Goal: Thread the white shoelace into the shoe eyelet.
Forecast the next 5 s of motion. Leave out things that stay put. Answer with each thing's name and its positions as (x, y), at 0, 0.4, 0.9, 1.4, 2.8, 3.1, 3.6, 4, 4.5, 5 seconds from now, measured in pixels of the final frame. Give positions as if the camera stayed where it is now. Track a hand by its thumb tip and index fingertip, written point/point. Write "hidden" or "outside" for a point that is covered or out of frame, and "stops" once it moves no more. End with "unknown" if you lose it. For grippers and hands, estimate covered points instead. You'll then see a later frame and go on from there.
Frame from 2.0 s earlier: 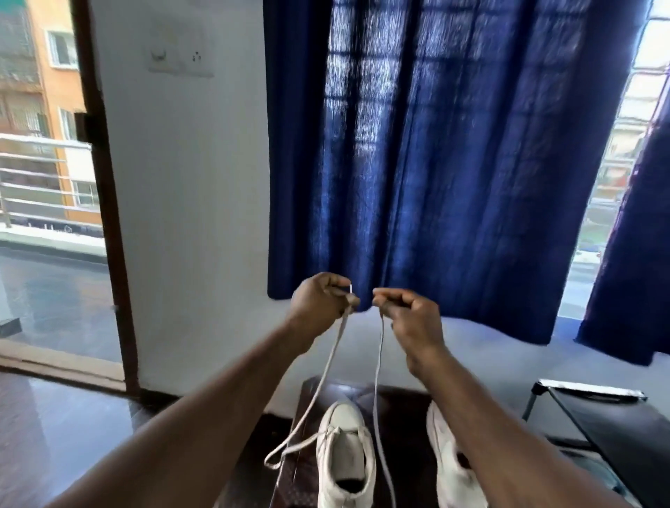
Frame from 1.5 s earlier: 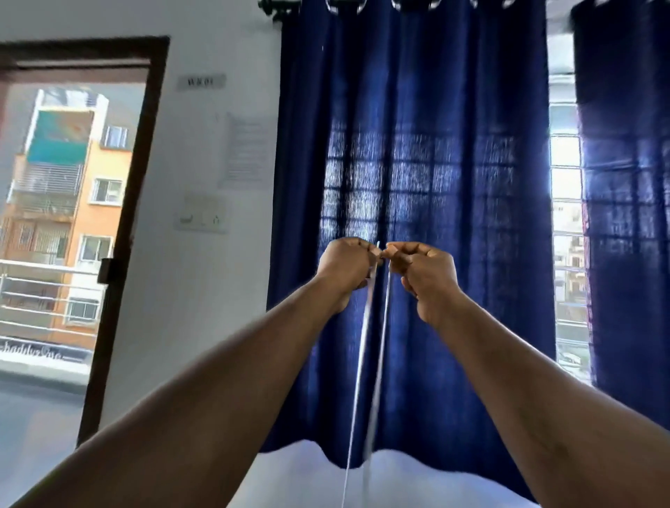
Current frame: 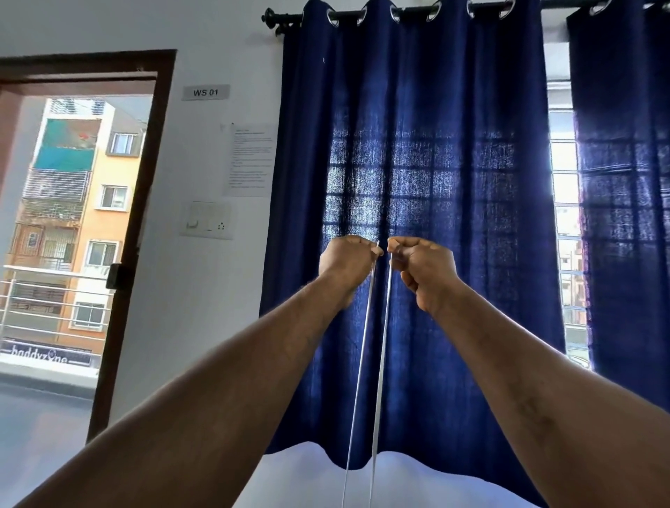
white shoelace: (372, 367) (372, 422) outside outside outside outside outside outside outside outside
left hand: (376, 247)/(377, 250) (373, 318)/(376, 321) outside outside outside outside outside outside outside outside
right hand: (396, 253)/(390, 246) (388, 325)/(385, 323) outside outside outside outside outside outside outside outside

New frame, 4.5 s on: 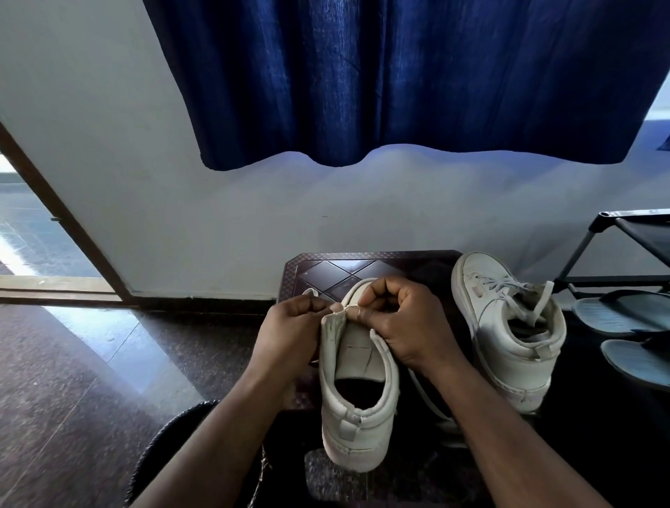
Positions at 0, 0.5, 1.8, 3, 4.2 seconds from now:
white shoelace: (345, 308) (340, 317) (361, 311) stops
left hand: (340, 298)/(341, 318) (320, 303)/(322, 299) (337, 318)/(341, 323) (318, 312)/(318, 317) (320, 323)/(325, 327)
right hand: (349, 315)/(364, 311) (357, 309)/(364, 309) (390, 279)/(378, 281) (414, 268)/(399, 264) (395, 283)/(394, 286)

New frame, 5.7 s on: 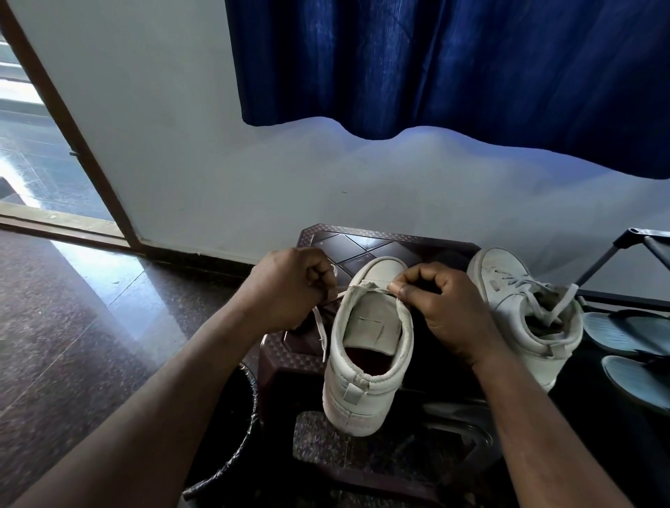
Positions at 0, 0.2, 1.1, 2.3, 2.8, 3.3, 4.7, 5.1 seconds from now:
white shoelace: (364, 287) (363, 286) (368, 286) (360, 285) (362, 285) (361, 286) (359, 272) (365, 242)
left hand: (331, 293)/(329, 284) (357, 264)/(345, 283) (357, 277)/(348, 296) (336, 287)/(352, 283) (345, 293)/(354, 289) (343, 298)/(347, 288) (373, 246)/(374, 217) (331, 208)/(317, 213)
right hand: (392, 285)/(395, 289) (383, 285)/(387, 289) (384, 281)/(384, 290) (365, 292)/(371, 289) (377, 290)/(385, 291) (384, 292)/(390, 293) (369, 278)/(367, 266) (390, 263)/(392, 268)

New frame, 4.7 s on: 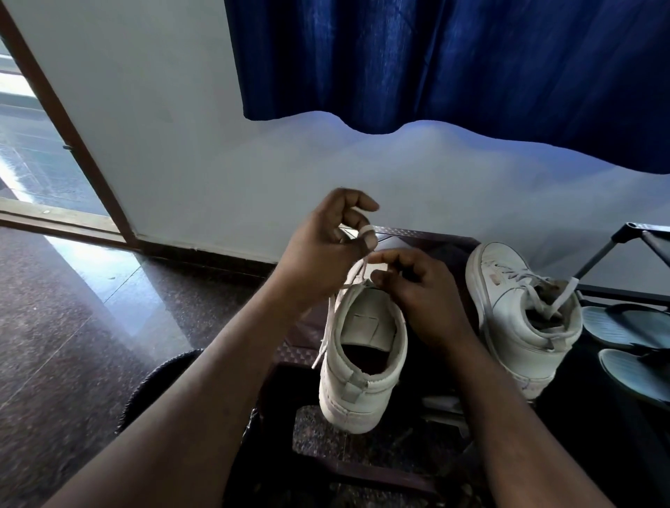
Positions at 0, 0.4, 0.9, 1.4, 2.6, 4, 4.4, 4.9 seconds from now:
white shoelace: (360, 266) (367, 235) (394, 263) (410, 256) (386, 276) (373, 261) (367, 261) (373, 265)
left hand: (375, 239)/(375, 210) (332, 202)/(317, 206) (323, 236)/(322, 202) (391, 269)/(397, 273) (400, 243)/(403, 264) (377, 248)/(371, 251) (331, 255)/(351, 216) (336, 261)/(346, 263)
right hand: (370, 272)/(368, 259) (392, 256)/(393, 262) (435, 240)/(437, 241) (445, 233)/(445, 231) (413, 238)/(390, 251) (423, 245)/(415, 256) (417, 250)/(410, 265) (410, 259)/(407, 273)

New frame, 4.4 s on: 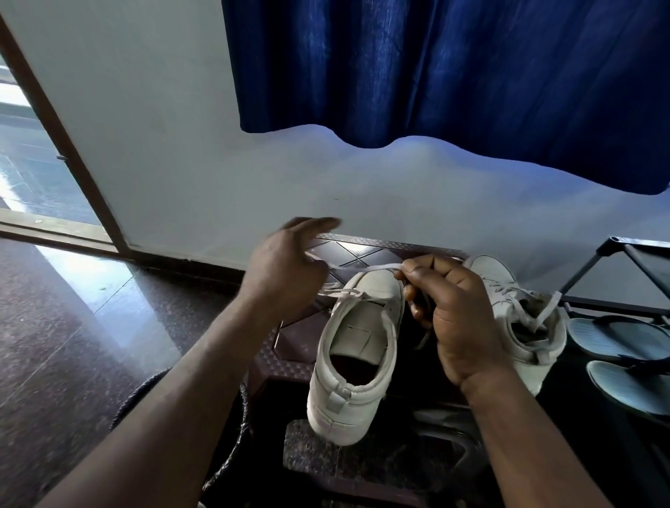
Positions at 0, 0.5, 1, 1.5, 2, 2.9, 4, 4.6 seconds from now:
white shoelace: (356, 274) (362, 278) (379, 285) (378, 297) (388, 299) (383, 295) (400, 284) (378, 290)
left hand: (321, 269)/(342, 230) (327, 274)/(336, 276) (378, 278)/(372, 281) (369, 287)/(367, 294) (386, 297)/(363, 303) (375, 289)/(367, 298) (371, 291)/(370, 302) (367, 291)/(365, 302)
right hand: (404, 265)/(397, 279) (398, 273)/(396, 287) (396, 278)/(395, 291) (357, 315)/(381, 302) (396, 302)/(392, 300) (388, 294)/(381, 296) (433, 251)/(433, 270) (376, 286)/(377, 293)

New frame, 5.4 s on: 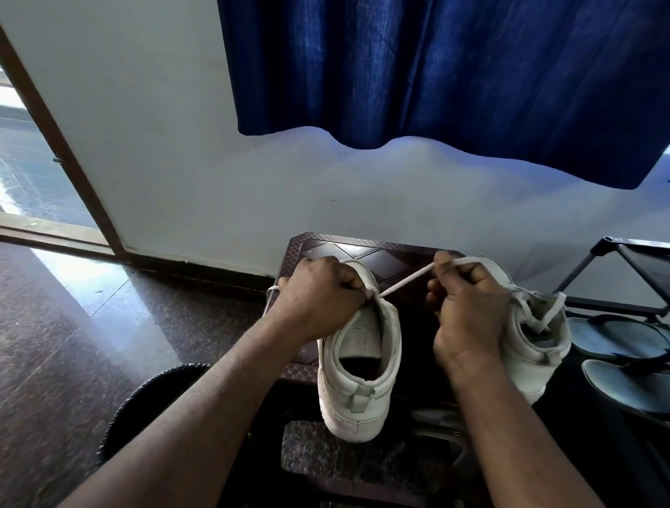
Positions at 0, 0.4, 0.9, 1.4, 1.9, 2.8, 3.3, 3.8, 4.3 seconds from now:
white shoelace: (396, 285) (395, 285) (363, 289) (363, 288) (362, 287) (366, 288) (381, 289) (380, 292) (369, 290)
left hand: (372, 288)/(364, 291) (370, 281)/(355, 290) (351, 275)/(332, 285) (348, 263)/(331, 278) (337, 259)/(331, 260) (333, 266)/(338, 249) (337, 285)/(346, 266) (328, 288)/(320, 292) (328, 294)/(322, 296)
right hand: (438, 252)/(442, 270) (416, 259)/(418, 276) (367, 282)/(367, 297) (364, 285)/(365, 305) (368, 282)/(368, 297) (374, 280)/(374, 300) (405, 269)/(406, 284) (382, 275)/(387, 299) (368, 280)/(374, 303)

